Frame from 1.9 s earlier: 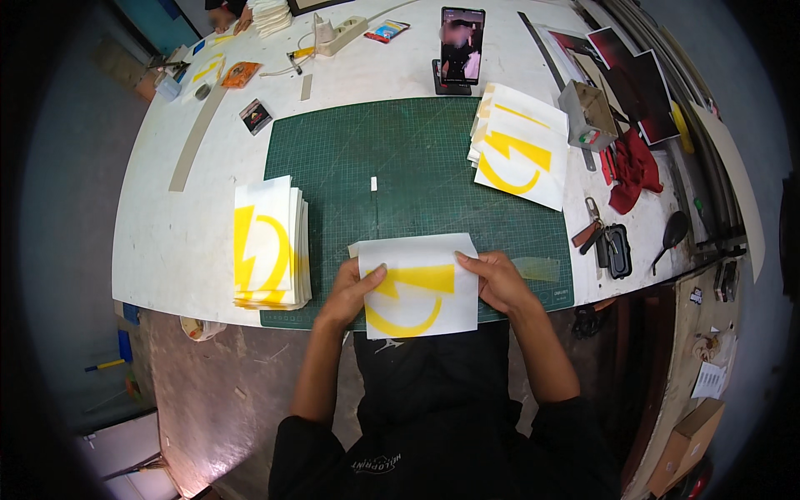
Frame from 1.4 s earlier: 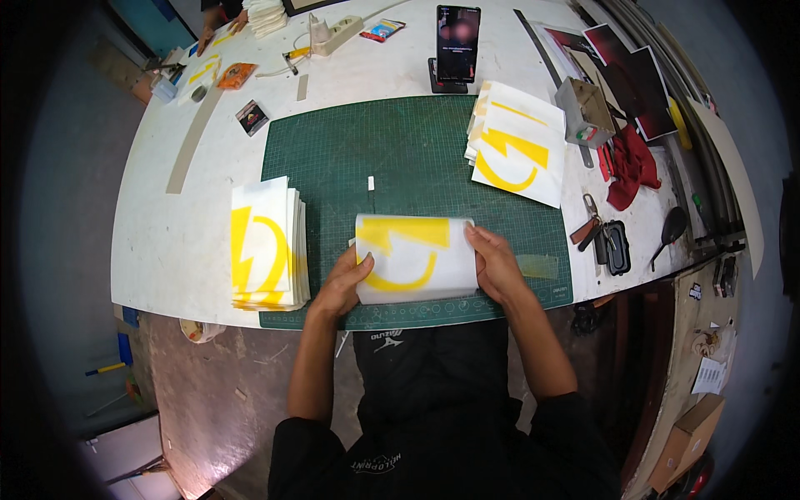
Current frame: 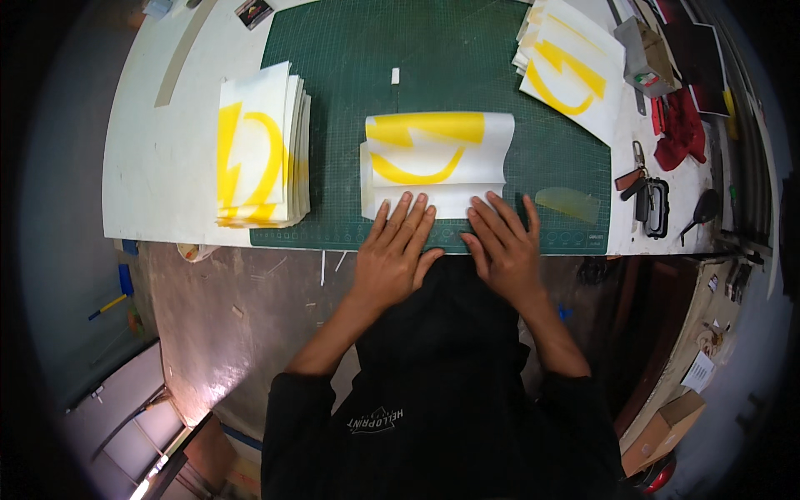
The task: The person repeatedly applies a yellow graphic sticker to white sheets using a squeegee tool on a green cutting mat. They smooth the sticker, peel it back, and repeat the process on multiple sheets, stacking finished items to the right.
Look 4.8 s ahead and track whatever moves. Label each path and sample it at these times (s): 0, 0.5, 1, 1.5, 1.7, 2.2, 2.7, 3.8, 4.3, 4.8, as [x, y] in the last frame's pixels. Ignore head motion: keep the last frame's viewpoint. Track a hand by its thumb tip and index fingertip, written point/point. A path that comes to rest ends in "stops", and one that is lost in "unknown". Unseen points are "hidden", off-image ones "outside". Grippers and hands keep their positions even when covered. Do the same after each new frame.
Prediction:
left hand: [433, 247]/[431, 207] [433, 252]/[424, 210] [439, 212]/[431, 177] [443, 208]/[421, 147] [444, 208]/[414, 146] [444, 215]/[407, 124] [434, 229]/[398, 108] [404, 213]/[415, 188] [414, 235]/[414, 201] [415, 237]/[414, 205]
right hand: [467, 236]/[472, 212] [499, 241]/[509, 212] [511, 108]/[513, 85] [432, 166]/[429, 125] [426, 168]/[428, 120] [426, 162]/[423, 116] [455, 169]/[475, 121] [468, 209]/[458, 187] [464, 230]/[459, 199] [463, 236]/[462, 202]

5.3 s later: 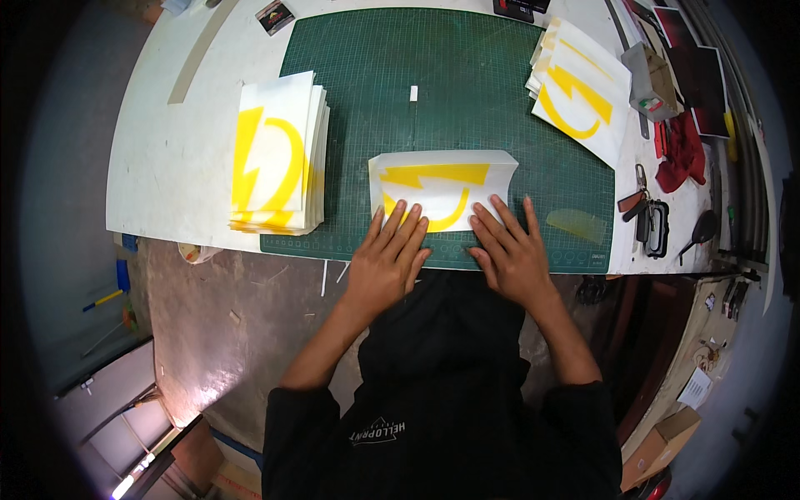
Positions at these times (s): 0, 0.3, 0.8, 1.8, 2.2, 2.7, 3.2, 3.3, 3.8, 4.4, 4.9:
white paper bag with yellow logo: [441, 191] [442, 191] [441, 191] [438, 189] [440, 192] [452, 191] [453, 193] [455, 191] [456, 195] stops
translucent yellowish squeegee tool: [576, 224] [576, 224] [576, 224] [576, 224] [576, 224] [576, 224] [576, 224] [576, 224] [576, 224] [589, 244] [595, 251]
left hand: [423, 253]/[425, 219] [415, 256]/[414, 221] [413, 255]/[411, 223] [394, 231]/[397, 214] [389, 230]/[393, 214] [474, 263]/[471, 221] [469, 240]/[473, 209] [469, 230]/[477, 203] [468, 223]/[436, 161] [470, 226]/[431, 162] [471, 230]/[429, 170]
right hand: [472, 252]/[471, 220] [478, 248]/[474, 220] [478, 248]/[475, 222] [440, 230]/[434, 213] [506, 223]/[506, 207] [514, 228]/[515, 209] [464, 170]/[460, 147] [463, 161]/[462, 145] [456, 203]/[464, 157] [572, 232]/[594, 229] [590, 253]/[608, 256]

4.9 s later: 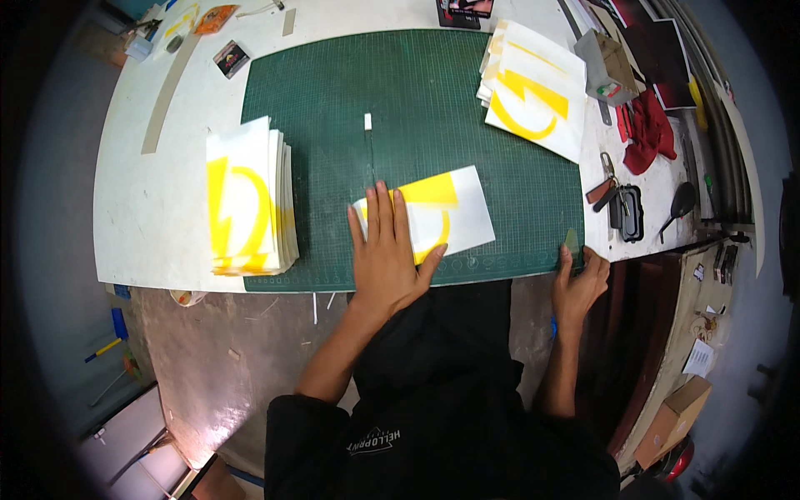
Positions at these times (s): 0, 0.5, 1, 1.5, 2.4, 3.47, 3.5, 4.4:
white paper bag with yellow logo: [425, 219] [423, 217] [425, 219] [423, 220] [418, 220] [432, 228] [432, 225] [431, 200]
translucent yellowish squeegee tool: [571, 245] [579, 245] [515, 230] [499, 206] [437, 192] hidden hidden [446, 279]
left hand: [441, 245]/[392, 194] [440, 245]/[393, 194] [438, 245]/[389, 192] [438, 249]/[388, 192] [439, 250]/[383, 189] [388, 163]/[432, 160] [391, 160]/[433, 162] [431, 223]/[425, 177]
right hand: [565, 248]/[585, 247] [576, 248]/[592, 246] [515, 245]/[526, 217] [497, 224]/[497, 193] [443, 197]/[439, 174] [451, 212]/[433, 197] [445, 209]/[427, 195] [470, 285]/[458, 279]

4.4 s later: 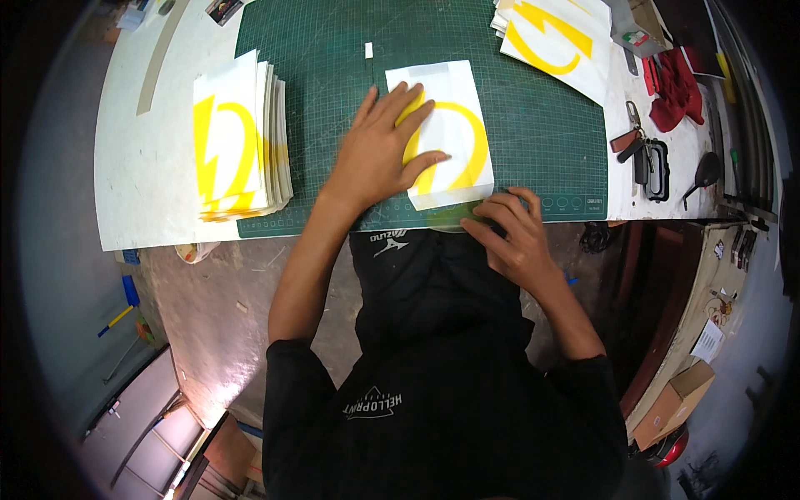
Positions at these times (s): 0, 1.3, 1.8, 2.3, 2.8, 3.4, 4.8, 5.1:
white paper bag with yellow logo: [441, 134] [442, 127] [443, 127] [442, 138] [223, 91] [209, 135] stops
white paper bag with yellow logo: [556, 32] [556, 32] [556, 32] [556, 32] [560, 24] [564, 38] [454, 164] [461, 169]
translucent yellowish squeegee tool: [455, 220] [468, 164] [440, 213] [562, 158] [572, 168] stops
left hand: [440, 159]/[435, 109] [442, 195]/[450, 127] [432, 176]/[450, 125] [455, 202]/[467, 179] [192, 182]/[189, 171] [464, 161]/[460, 123] [353, 147]/[378, 140] [373, 157]/[398, 160]
right hand: [482, 229]/[468, 222] [500, 174]/[488, 154] [461, 229]/[466, 206] [563, 161]/[581, 140] [562, 85]/[564, 74] [584, 48]/[586, 52] [533, 159]/[531, 158] [522, 176]/[499, 151]

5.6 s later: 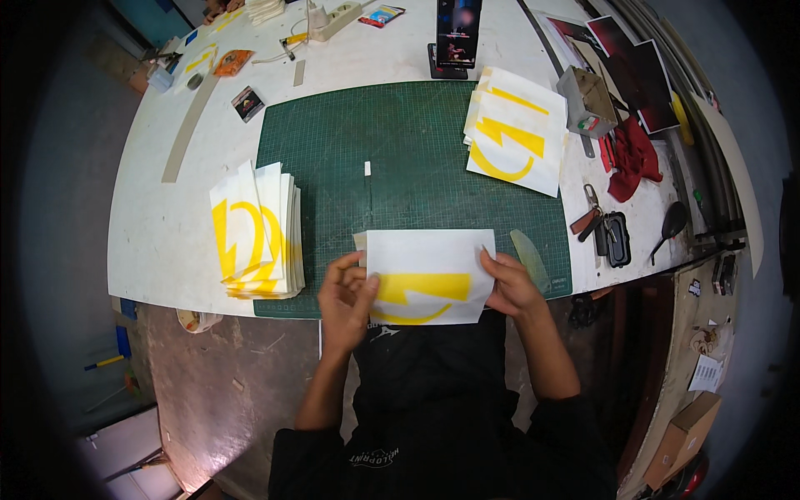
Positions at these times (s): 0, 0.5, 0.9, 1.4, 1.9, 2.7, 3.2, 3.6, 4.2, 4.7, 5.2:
white paper bag with yellow logo: [429, 276] [424, 248] [426, 253] [422, 229] [424, 229] [424, 240] [424, 241] [425, 231] stops
left hand: [374, 277]/[362, 256] [379, 249]/[387, 225] [372, 237]/[387, 227] [392, 256]/[352, 221] [407, 284]/[421, 259] [404, 314]/[393, 277] [404, 285]/[393, 276] [409, 282]/[406, 249] [417, 281]/[398, 228] [416, 281]/[392, 217] [415, 283]/[391, 216]
right hand: [482, 250]/[453, 253] [484, 242]/[457, 234] [475, 255]/[461, 235] [457, 250]/[463, 230] [462, 278]/[462, 258] [431, 308]/[435, 285] [489, 272]/[505, 239] [483, 189]/[501, 170] [414, 233]/[407, 201] [404, 252]/[408, 209] [400, 245]/[404, 207]

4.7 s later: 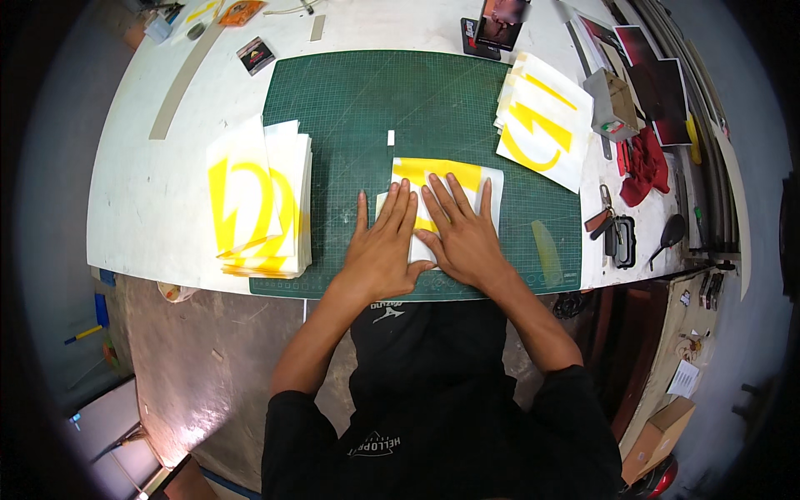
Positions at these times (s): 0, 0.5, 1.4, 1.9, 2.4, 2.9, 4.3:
white paper bag with yellow logo: [444, 211] [442, 214] [441, 214] [439, 215] [445, 215] hidden [446, 249]
translucent yellowish squeegee tool: [546, 252] [546, 252] [546, 252] [546, 252] [453, 271] [421, 290] [533, 207]
left hand: [430, 263]/[410, 194] [429, 265]/[409, 193] [422, 277]/[406, 165] [426, 278]/[400, 168] [434, 283]/[410, 175] unknown
right hand: [420, 231]/[428, 187] [417, 225]/[425, 184] [412, 220]/[418, 169] [500, 228]/[517, 200] [475, 290]/[482, 274] [432, 313]/[438, 292] [477, 270]/[466, 251]

